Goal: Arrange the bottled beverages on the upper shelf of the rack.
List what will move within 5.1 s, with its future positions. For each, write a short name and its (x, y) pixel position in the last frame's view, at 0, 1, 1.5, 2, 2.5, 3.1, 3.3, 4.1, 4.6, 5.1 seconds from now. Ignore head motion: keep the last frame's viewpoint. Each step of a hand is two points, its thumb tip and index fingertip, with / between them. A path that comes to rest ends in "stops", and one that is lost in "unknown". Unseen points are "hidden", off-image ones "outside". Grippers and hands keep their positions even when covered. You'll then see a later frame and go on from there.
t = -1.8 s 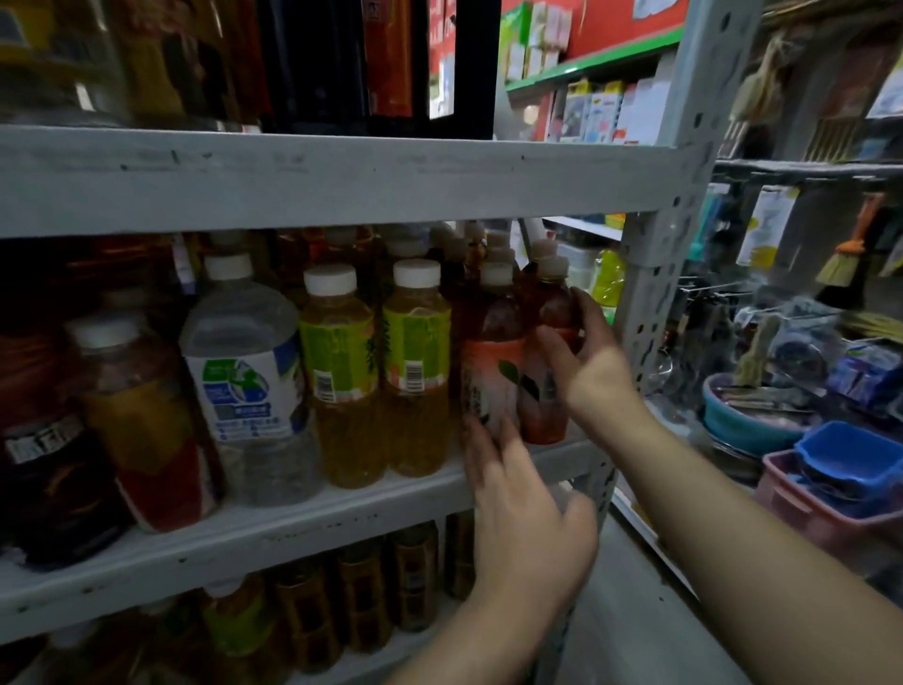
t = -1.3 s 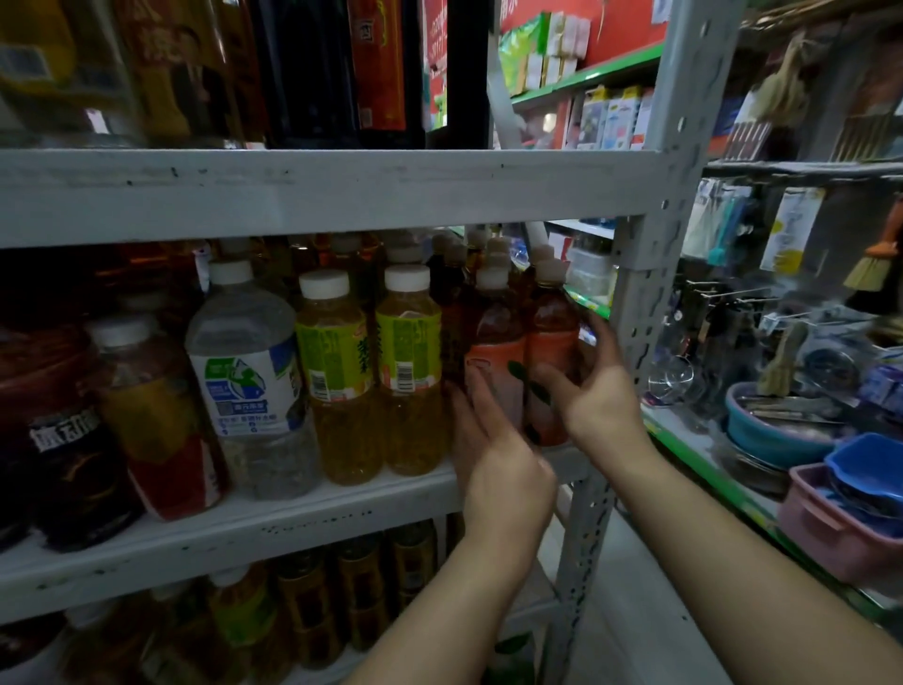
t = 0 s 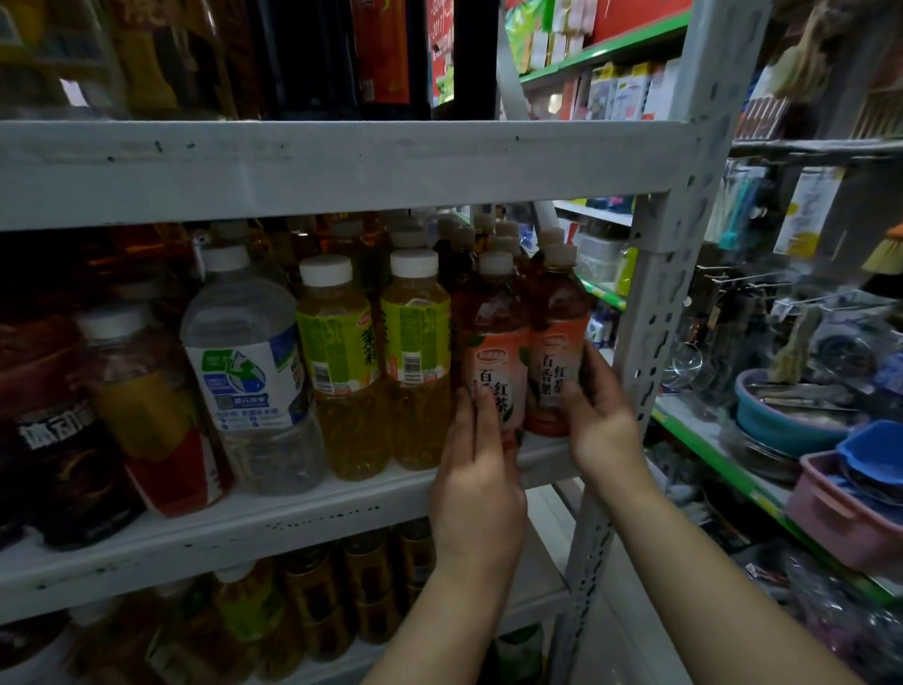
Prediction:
red tea bottle with pink label: (556, 343) (561, 340) (551, 325) stops
red tea bottle with pink label: (494, 353) (499, 350) (482, 368) stops
jasmine tea bottle with green label: (418, 362) (418, 362) (418, 362) (415, 365) (418, 365) (419, 366) (421, 366) (377, 348) stops
jasmine tea bottle with green label: (341, 370) (341, 370) (341, 370) (347, 375) (342, 373) (335, 371) (341, 371) (246, 387) stops
clear bottle with blue and white label: (250, 376) (250, 376) (250, 376) (250, 376) (250, 376) (250, 376) (250, 376) (250, 376) (235, 378) (224, 378)
left hand: (513, 451)/(480, 390) (528, 502)/(521, 435) (313, 368)/(306, 332) (361, 320)/(298, 239) (357, 315)/(337, 238) (374, 341)/(338, 235) (362, 338)/(323, 226) (204, 418)/(151, 335) (294, 486)/(184, 390) (281, 511)/(208, 426)
right hand: (560, 375)/(571, 335) (534, 397)/(571, 340) (452, 300)/(468, 243) (388, 284)/(392, 260) (383, 298)/(391, 252) (389, 301)/(406, 258) (394, 307)/(408, 262) (261, 285)/(256, 240) (201, 273)/(226, 241) (198, 275)/(216, 257)

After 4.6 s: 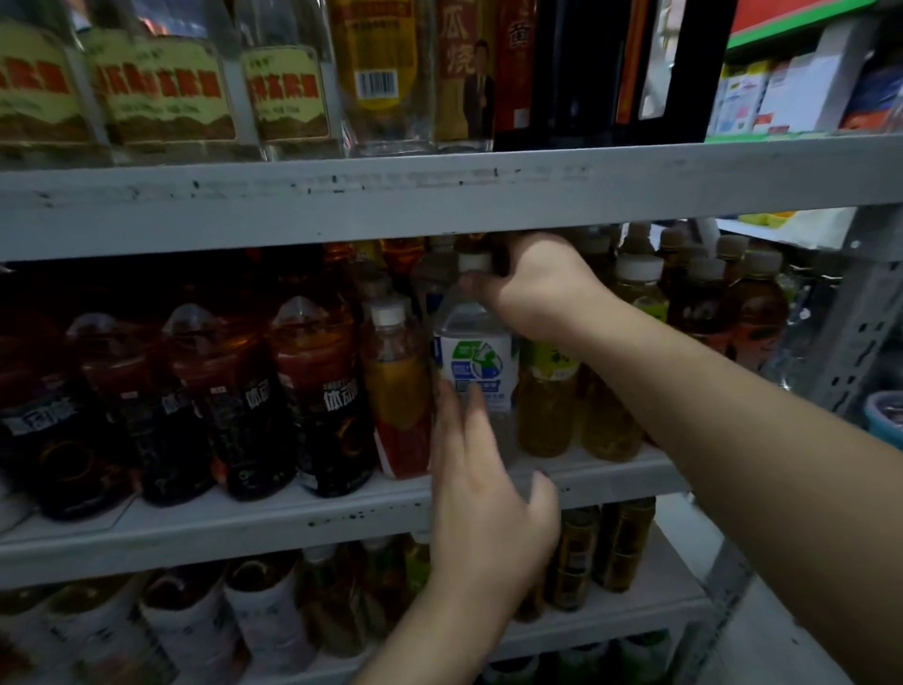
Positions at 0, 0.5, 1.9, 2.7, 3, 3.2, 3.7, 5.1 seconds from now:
dark energy drink bottle: (320, 388) (320, 388) (320, 388) (320, 388) (320, 384) (321, 387) (306, 389) (61, 390)
dark energy drink bottle: (229, 395) (229, 395) (229, 395) (229, 395) (229, 395) (229, 395) (229, 395) (187, 392)
left hand: (544, 457)/(462, 369) (522, 478)/(472, 401) (473, 514)/(449, 439) (384, 476)/(361, 429) (354, 431)/(277, 396) (340, 438)/(281, 391) (343, 440)/(272, 384) (258, 440)/(190, 395)
right hand: (463, 274)/(473, 247) (465, 275)/(468, 260) (378, 304)/(376, 299) (348, 289)/(367, 287) (282, 302)/(308, 280) (265, 310)/(308, 302) (268, 317)/(307, 307) (188, 308)/(208, 298)

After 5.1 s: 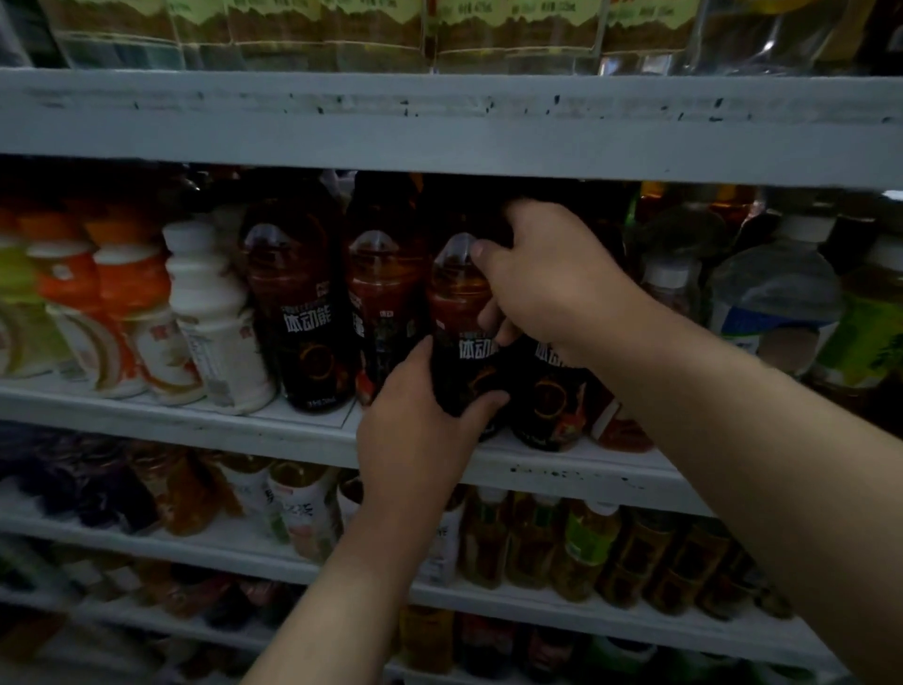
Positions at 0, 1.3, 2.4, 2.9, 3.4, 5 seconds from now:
dark energy drink bottle: (468, 322) (483, 294) stops
dark energy drink bottle: (385, 299) (356, 306) (339, 302) stops
dark energy drink bottle: (299, 304) (299, 304) (294, 297) (295, 300) (307, 310) (299, 350)
left hand: (502, 380)/(435, 323) (399, 401)/(364, 328) (297, 343)/(250, 308) (333, 331)/(229, 257) (336, 372)/(256, 289) (235, 377)/(208, 328)
right hand: (476, 237)/(483, 229) (311, 246)/(377, 208) (341, 253)/(356, 181) (300, 287)/(303, 245) (313, 291)/(301, 262) (207, 251)/(235, 233)

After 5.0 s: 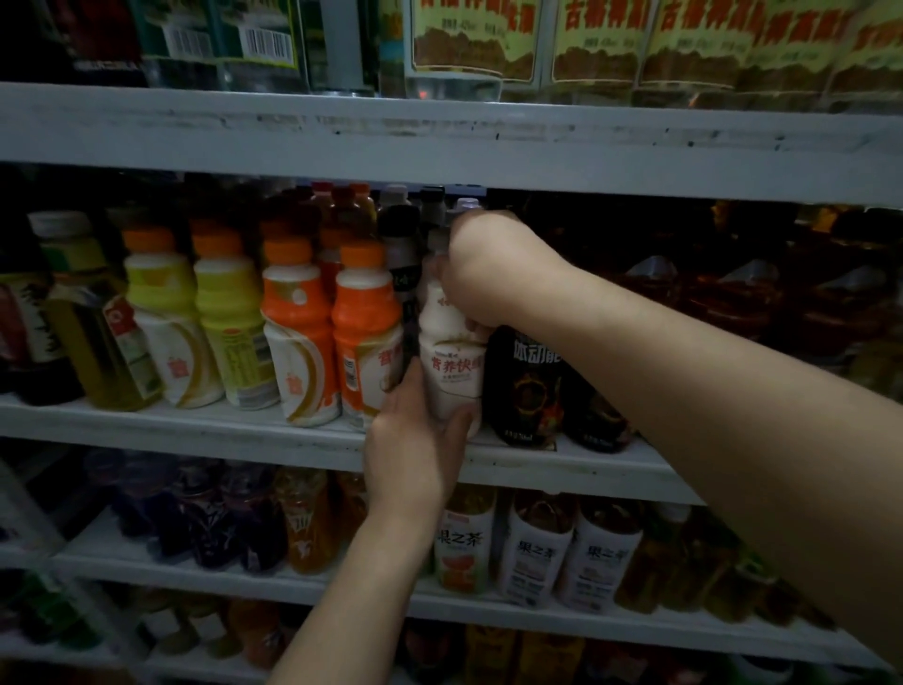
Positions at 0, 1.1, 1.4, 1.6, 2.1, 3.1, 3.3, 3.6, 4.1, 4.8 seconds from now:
white milk drink bottle: (453, 346) (452, 365) stops
orange and white milk drink bottle: (368, 336) (373, 337) (382, 340) (381, 339) (377, 357) stops
orange and white milk drink bottle: (299, 332) (299, 332) (299, 332) (299, 332) (296, 331) (303, 333) (302, 334) (305, 335) (310, 335) (311, 346)
left hand: (473, 400)/(437, 351) (405, 403)/(342, 361) (417, 406)/(351, 360) (399, 400)/(356, 359) (305, 393)/(263, 368) (299, 398)/(273, 365) (312, 397)/(277, 369) (294, 393)/(271, 369) (315, 392)/(280, 367) (230, 381)/(208, 362)
right hand: (452, 276)/(460, 258) (339, 267)/(349, 245) (357, 258)/(360, 252) (339, 260)/(372, 259) (307, 246)/(336, 228) (257, 242)/(266, 229) (256, 237)/(260, 233) (252, 242)/(288, 233) (267, 252)/(283, 238) (167, 244)/(203, 232)

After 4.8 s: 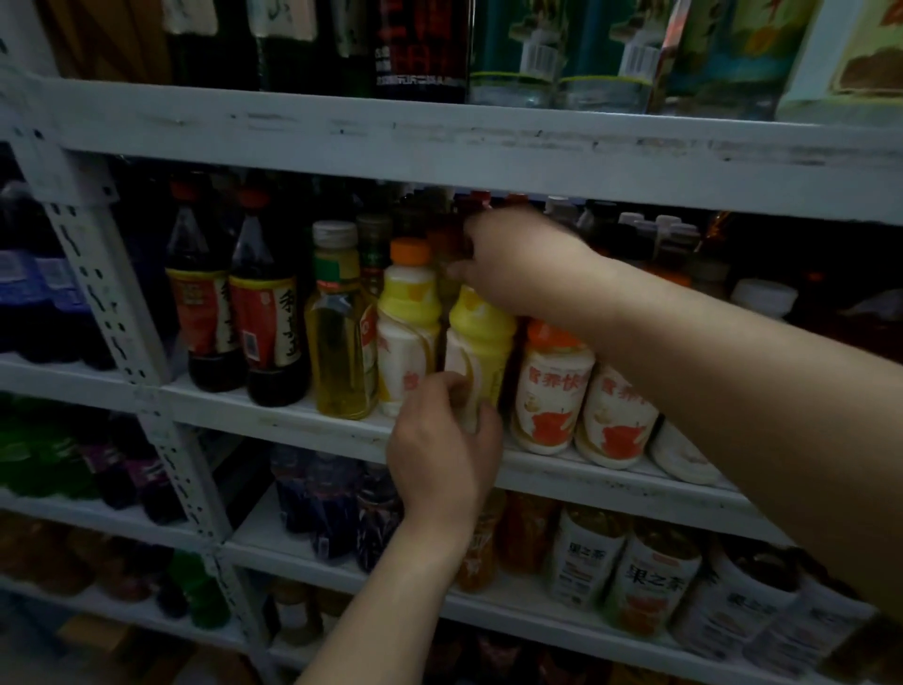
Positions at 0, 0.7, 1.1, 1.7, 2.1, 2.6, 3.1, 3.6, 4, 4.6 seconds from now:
yellow and white milk drink bottle: (408, 329) (408, 329) (408, 329) (407, 333) (413, 336) (419, 337) (419, 336) (386, 335) stops
square yellow tea bottle with green neck band: (340, 322) (340, 322) (340, 322) (340, 322) (340, 322) (340, 322) (340, 322) (334, 323) (329, 324) (319, 316)
left hand: (483, 401)/(460, 380) (488, 407)/(452, 371) (485, 412)/(450, 373) (390, 402)/(369, 381) (395, 402)/(372, 380) (423, 405)/(388, 375) (422, 405)/(390, 373) (339, 395)/(305, 356) (353, 390)/(312, 331) (319, 386)/(288, 339)
right hand: (447, 261)/(467, 248) (460, 264)/(465, 253) (468, 262)/(477, 262) (360, 240)/(399, 240) (395, 257)/(377, 237) (391, 252)/(396, 248) (386, 255)/(395, 244) (291, 222)/(310, 212) (263, 225)/(323, 239) (306, 231)/(300, 218)

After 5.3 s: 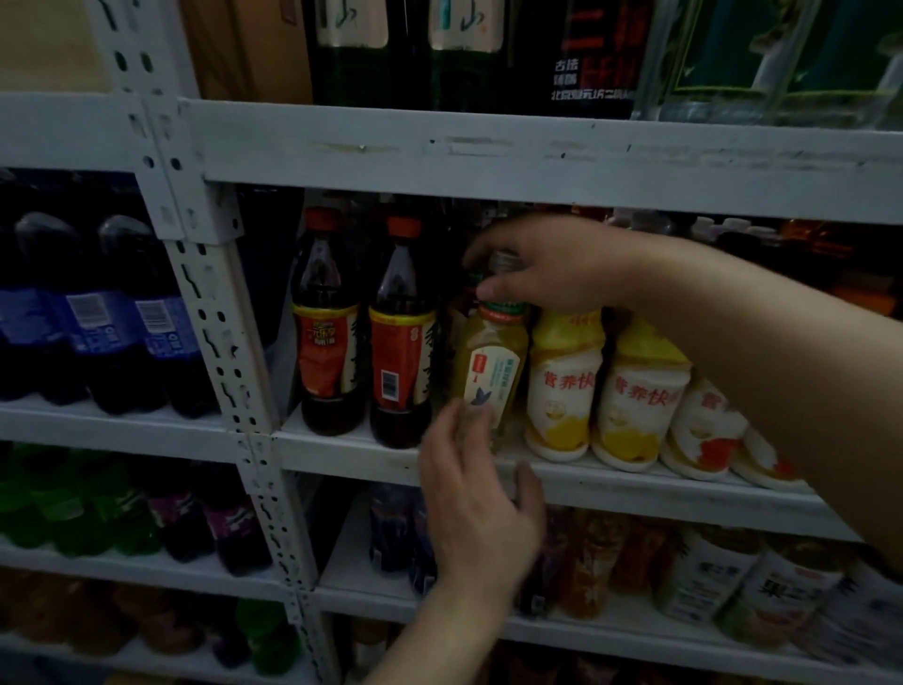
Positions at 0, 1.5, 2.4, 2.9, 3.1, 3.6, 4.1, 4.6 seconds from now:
square yellow tea bottle with green neck band: (492, 360) (473, 356) stops
dark herbal tea bottle with red cap: (402, 336) (410, 338) (403, 320) (403, 320) (403, 320) (418, 332) (422, 325) (422, 318)
dark herbal tea bottle with red cap: (327, 328) (327, 328) (340, 323) (346, 330) (360, 329) (356, 322) stops
left hand: (527, 454)/(482, 400) (431, 390)/(402, 341) (363, 369)/(332, 340) (366, 395)/(331, 355) (377, 399)/(323, 353) (357, 403)/(319, 350) (355, 411)/(305, 353) (399, 522)/(378, 499)
right hand: (470, 278)/(456, 248) (399, 261)/(412, 230) (378, 404)/(372, 370) (342, 353)/(344, 302) (372, 359)/(369, 318) (395, 422)/(434, 393) (393, 422)/(427, 397) (466, 617)/(471, 594)

